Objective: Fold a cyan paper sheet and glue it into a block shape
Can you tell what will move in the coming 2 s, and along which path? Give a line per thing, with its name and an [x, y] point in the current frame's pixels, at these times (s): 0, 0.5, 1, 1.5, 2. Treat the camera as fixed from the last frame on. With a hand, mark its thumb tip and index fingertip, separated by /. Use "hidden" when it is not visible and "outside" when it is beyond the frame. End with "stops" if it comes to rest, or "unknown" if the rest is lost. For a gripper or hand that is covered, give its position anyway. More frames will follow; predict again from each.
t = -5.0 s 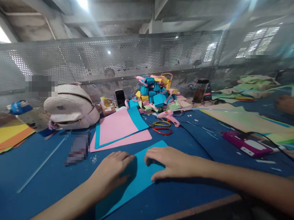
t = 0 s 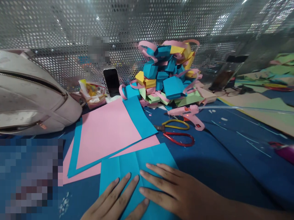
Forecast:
creased cyan paper sheet: [138, 183] [138, 183] [138, 185] [138, 186] [139, 195]
right hand: [160, 210]/[140, 192] [160, 213]/[140, 190] outside/[140, 191] outside/[140, 191] outside/[141, 194]

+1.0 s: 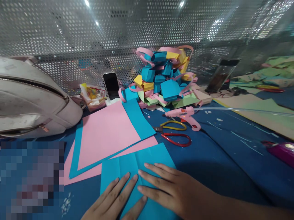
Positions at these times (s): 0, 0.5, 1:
creased cyan paper sheet: [138, 183] [138, 184] [138, 192]
left hand: outside/[147, 198] outside/[147, 197] outside/[138, 205]

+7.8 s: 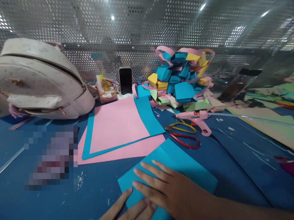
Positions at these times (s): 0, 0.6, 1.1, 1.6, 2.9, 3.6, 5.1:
creased cyan paper sheet: [168, 183] [167, 179] [163, 188] [170, 211] [174, 206] [177, 210] [178, 208]
right hand: [153, 217]/[134, 185] [158, 208]/[143, 174] [170, 194]/[158, 155] [178, 194]/[164, 156] outside outside outside

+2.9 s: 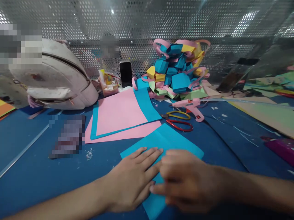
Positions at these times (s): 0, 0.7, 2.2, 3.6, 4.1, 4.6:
creased cyan paper sheet: [162, 164] [164, 168] [165, 166] [164, 163] [165, 167] [171, 170]
left hand: [155, 187]/[168, 164] [158, 185]/[170, 163] [157, 185]/[172, 163] outside/[177, 209] outside outside/[174, 213]
right hand: [167, 196]/[152, 186] outside [209, 200]/[189, 187] [211, 177]/[204, 172] [212, 160]/[212, 167] [182, 128]/[173, 122]

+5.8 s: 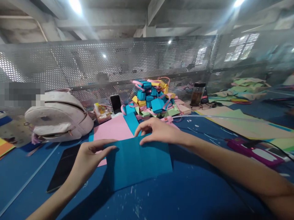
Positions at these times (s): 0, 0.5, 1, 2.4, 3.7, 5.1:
creased cyan paper sheet: [140, 161] [140, 160] [145, 167] [153, 185] [153, 183] [155, 185]
left hand: [117, 146]/[117, 143] [117, 148]/[117, 142] [118, 148]/[117, 139] [126, 155]/[125, 153] [132, 162]/[131, 156] outside/[141, 212]
right hand: [139, 145]/[136, 138] [140, 145]/[138, 139] [138, 141]/[140, 142] [130, 161]/[128, 152] [131, 153]/[128, 146] [133, 160]/[131, 159]

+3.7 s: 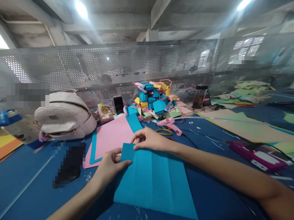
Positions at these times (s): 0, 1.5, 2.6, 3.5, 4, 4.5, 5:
creased cyan paper sheet: [154, 180] [156, 182] [159, 178] [158, 182] [156, 184] [156, 185] [142, 180]
left hand: [135, 159]/[133, 155] [121, 217]/[142, 205] [174, 201]/[202, 202] [158, 217]/[173, 207] [118, 215]/[134, 216] [107, 216]/outside [120, 157]/[117, 154]
right hand: [133, 151]/[130, 145] [135, 159]/[133, 157] [137, 157]/[135, 156] [136, 159]/[133, 156] [135, 159]/[133, 157] [135, 160]/[133, 158] [133, 142]/[133, 137]

